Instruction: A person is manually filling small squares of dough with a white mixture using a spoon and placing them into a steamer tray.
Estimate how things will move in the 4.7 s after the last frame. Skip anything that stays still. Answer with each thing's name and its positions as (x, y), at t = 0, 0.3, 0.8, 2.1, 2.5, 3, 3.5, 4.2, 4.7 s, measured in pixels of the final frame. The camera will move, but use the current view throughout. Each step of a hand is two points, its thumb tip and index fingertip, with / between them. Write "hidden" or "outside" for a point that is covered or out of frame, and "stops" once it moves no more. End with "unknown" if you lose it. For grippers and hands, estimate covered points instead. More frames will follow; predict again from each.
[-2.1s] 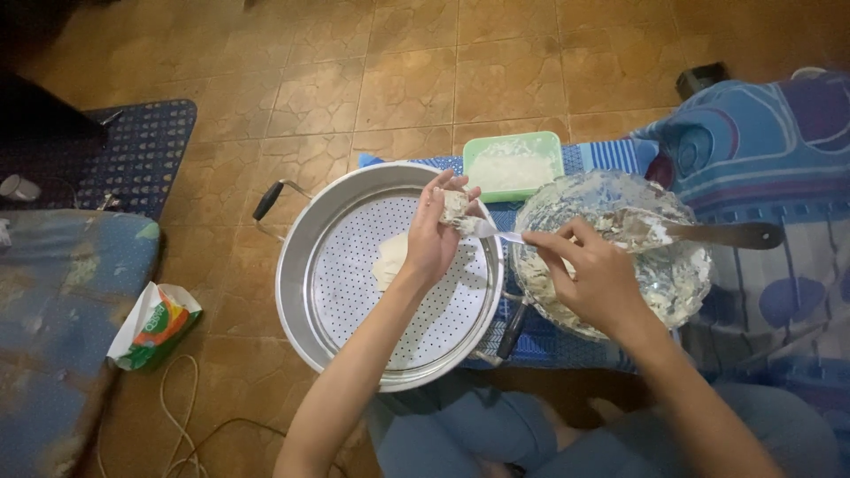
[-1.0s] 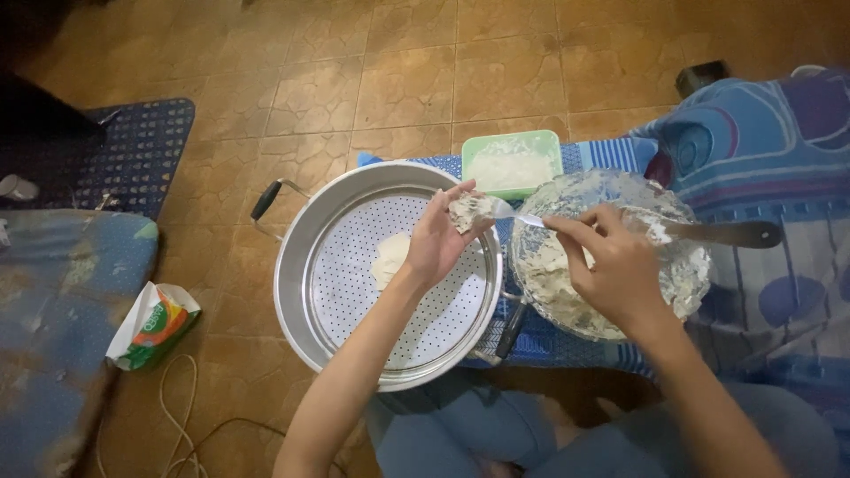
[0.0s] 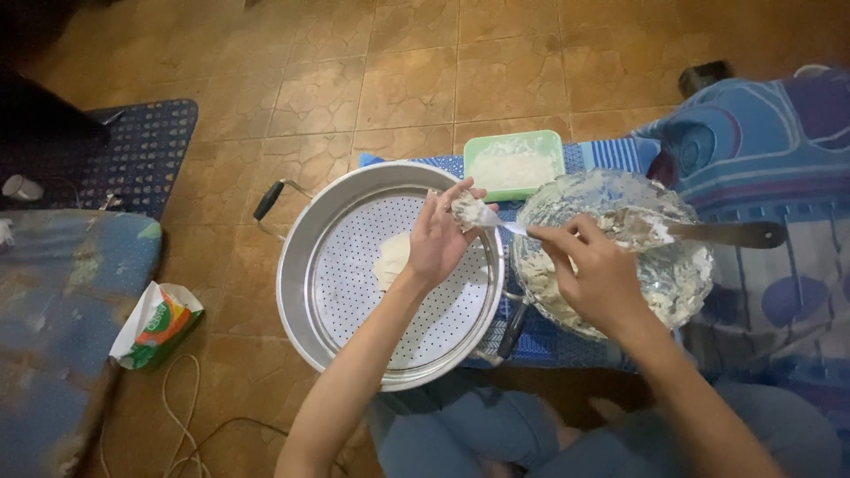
metal fork: (518, 228) (528, 216) (542, 219) (583, 257) (579, 248) (628, 224) (534, 221) (549, 224) (556, 206)
dumpling with white filling: (467, 211) (469, 210) (475, 225) (475, 229) (473, 228) (475, 230) (477, 238) (482, 246) (477, 232)
left hand: (427, 191)/(470, 178) (430, 190)/(473, 178) (457, 201)/(487, 196) (476, 213)/(490, 204) (474, 212)/(488, 202) (466, 203)/(492, 205) (470, 210)/(500, 220) (487, 228)/(496, 235) (478, 220)/(495, 209)
right hand: (549, 243)/(531, 237) (559, 231)/(541, 224) (579, 228)/(562, 220) (596, 260)/(601, 254) (597, 248)/(604, 241) (617, 233)/(625, 226) (584, 235)/(565, 219) (589, 232)/(572, 218) (614, 226)/(589, 202)

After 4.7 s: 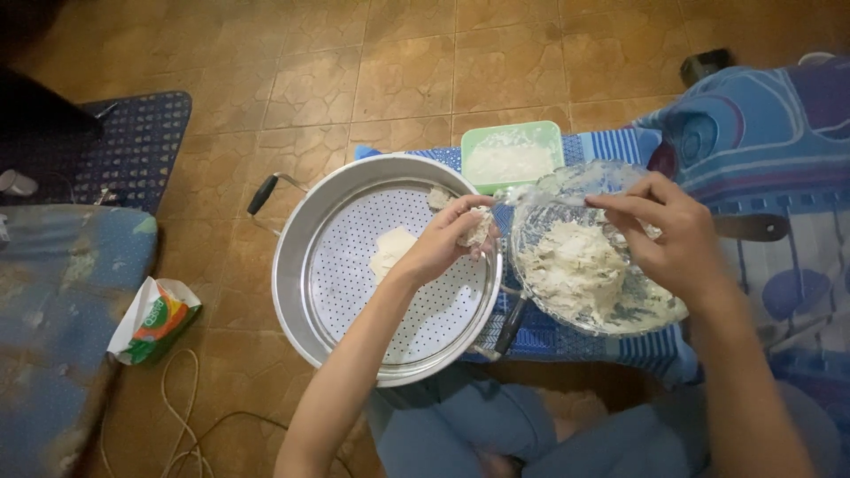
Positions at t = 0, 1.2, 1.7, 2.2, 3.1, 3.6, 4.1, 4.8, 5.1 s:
metal fork: (558, 200) (551, 210) (543, 207) (551, 210) (546, 209) (552, 201) (530, 217) (543, 211) (514, 223)
dumpling with white filling: (477, 227) (478, 223) (478, 225) (477, 222) (476, 220) (475, 219) (476, 215) (470, 208) (464, 208)
left hand: (478, 215)/(495, 204) (469, 210)/(486, 186) (471, 213)/(489, 187) (467, 208)/(487, 187) (465, 204)/(486, 197) (465, 204)/(486, 193) (463, 200)/(486, 183) (452, 194)/(479, 174) (436, 186)/(473, 180)
right hand: (616, 221)/(592, 196) (600, 225)/(574, 206) (594, 222)/(569, 203) (602, 223)/(574, 204) (597, 223)/(572, 203) (599, 217)/(576, 199) (572, 222)/(551, 221) (581, 216)/(562, 213) (551, 235)/(529, 229)

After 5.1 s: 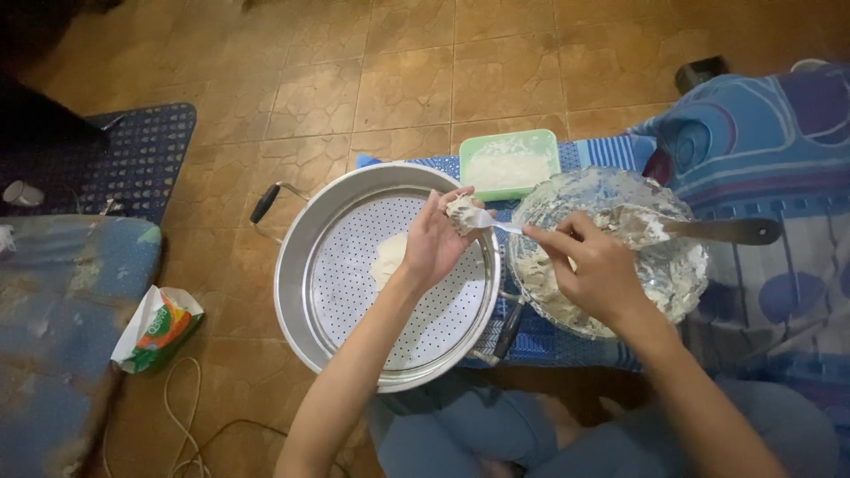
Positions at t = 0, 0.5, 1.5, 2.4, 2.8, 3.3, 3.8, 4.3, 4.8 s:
metal fork: (511, 228) (517, 229) (514, 223) (521, 225) (525, 223) (525, 213) (520, 221) stops
left hand: (434, 192)/(472, 186) (427, 187)/(464, 182) (423, 186)/(458, 185) (438, 191)/(461, 187) (463, 212)/(463, 191) (457, 210)/(460, 187) (444, 202)/(464, 181) (429, 192)/(464, 182) (414, 193)/(446, 175)
right hand: (548, 240)/(527, 234) (553, 235)/(532, 230) (550, 237)/(526, 230) (562, 233)/(541, 231) (566, 228)/(543, 225) (566, 226)/(545, 217) (559, 230)/(540, 224) stops

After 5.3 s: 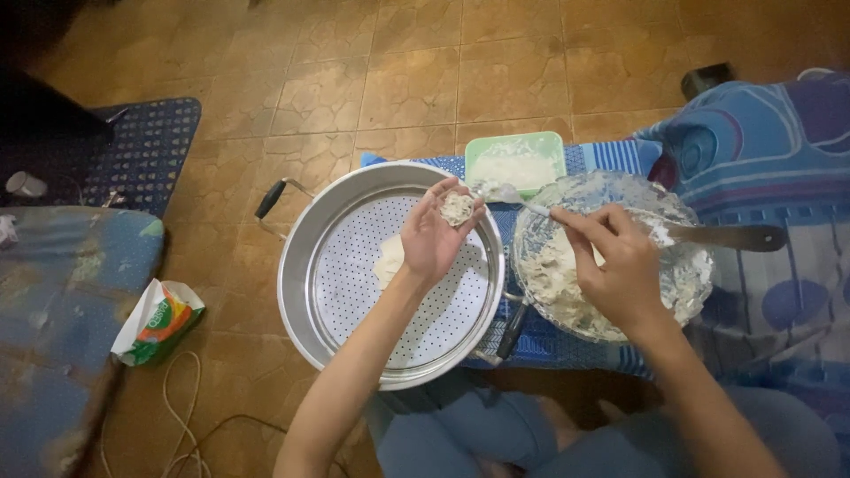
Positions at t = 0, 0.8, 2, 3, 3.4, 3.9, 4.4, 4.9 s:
metal fork: (535, 207) (513, 227) (531, 223) (536, 217) (544, 207) (527, 224) (530, 219) (535, 210)
dumpling with white filling: (457, 208) (455, 208) (466, 216) (472, 227) (470, 223) (465, 222) (468, 212) (460, 215)
left hand: (430, 195)/(453, 177) (433, 195)/(458, 178) (440, 193)/(470, 182) (442, 194)/(487, 202) (438, 191)/(482, 203) (436, 190)/(477, 200) (423, 186)/(471, 188) (430, 191)/(466, 189)
right hand: (570, 226)/(549, 215) (552, 243)/(528, 235) (576, 232)/(546, 227) (580, 222)/(555, 222) (587, 216)/(564, 213) (566, 231)/(548, 226) (570, 226)/(549, 223) (572, 225)/(551, 216)

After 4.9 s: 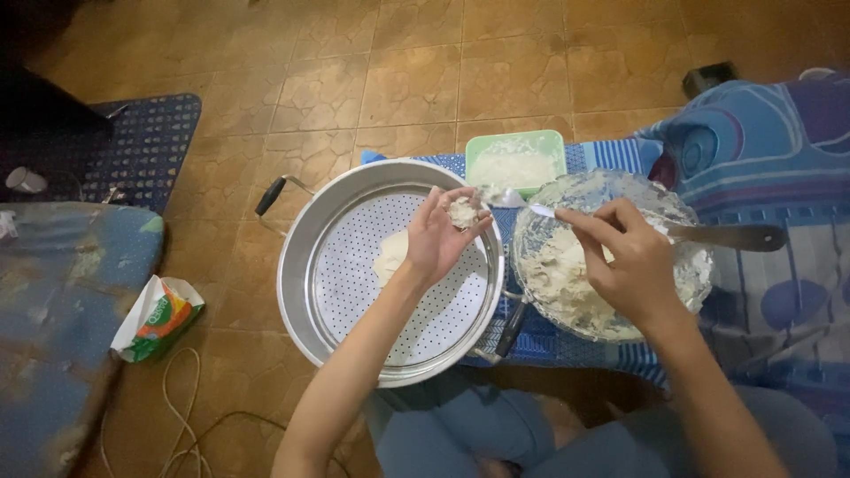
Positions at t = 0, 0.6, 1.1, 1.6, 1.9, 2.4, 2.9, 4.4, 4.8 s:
metal fork: (539, 208) (524, 221) (526, 216) (535, 211) (524, 215) (534, 213) (538, 213) (529, 218) (520, 230)
left hand: (434, 188)/(470, 187) (439, 188)/(478, 187) (436, 186)/(478, 179) (441, 192)/(477, 193) (439, 190)/(478, 198) (465, 204)/(479, 201) (463, 205)/(476, 195) (436, 188)/(472, 198) (419, 186)/(455, 185)
right hand: (576, 224)/(555, 215) (561, 234)/(541, 227) (564, 228)/(546, 220) (575, 222)/(554, 217) (565, 228)/(543, 219) (576, 223)/(557, 218) (578, 224)/(561, 216) (572, 223)/(552, 222) (560, 237)/(540, 236)

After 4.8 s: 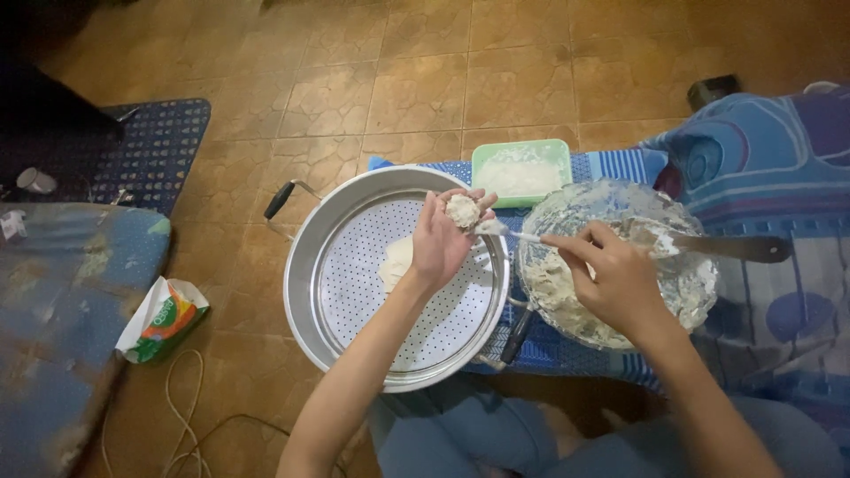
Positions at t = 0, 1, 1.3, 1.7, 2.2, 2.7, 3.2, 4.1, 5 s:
metal fork: (526, 236) (535, 226) (540, 224) (550, 217) (545, 231) (550, 226) (538, 237) (529, 229) (611, 266)
dumpling with white filling: (462, 211) (465, 218) (468, 222) (471, 226) (474, 234) (475, 232) (471, 213) (467, 217) (471, 220)
left hand: (426, 191)/(462, 191) (442, 194)/(474, 194) (445, 194)/(480, 199) (447, 195)/(486, 208) (453, 197)/(488, 217) (450, 195)/(488, 215) (437, 192)/(476, 183) (443, 194)/(476, 193) (458, 197)/(481, 192)
right hand: (567, 243)/(546, 243) (577, 237)/(553, 230) (585, 231)/(560, 228) (597, 226)/(568, 225) (598, 244)/(568, 227) (599, 243)/(573, 224) (584, 245)/(561, 236) (573, 241)/(548, 235) (627, 263)/(645, 261)

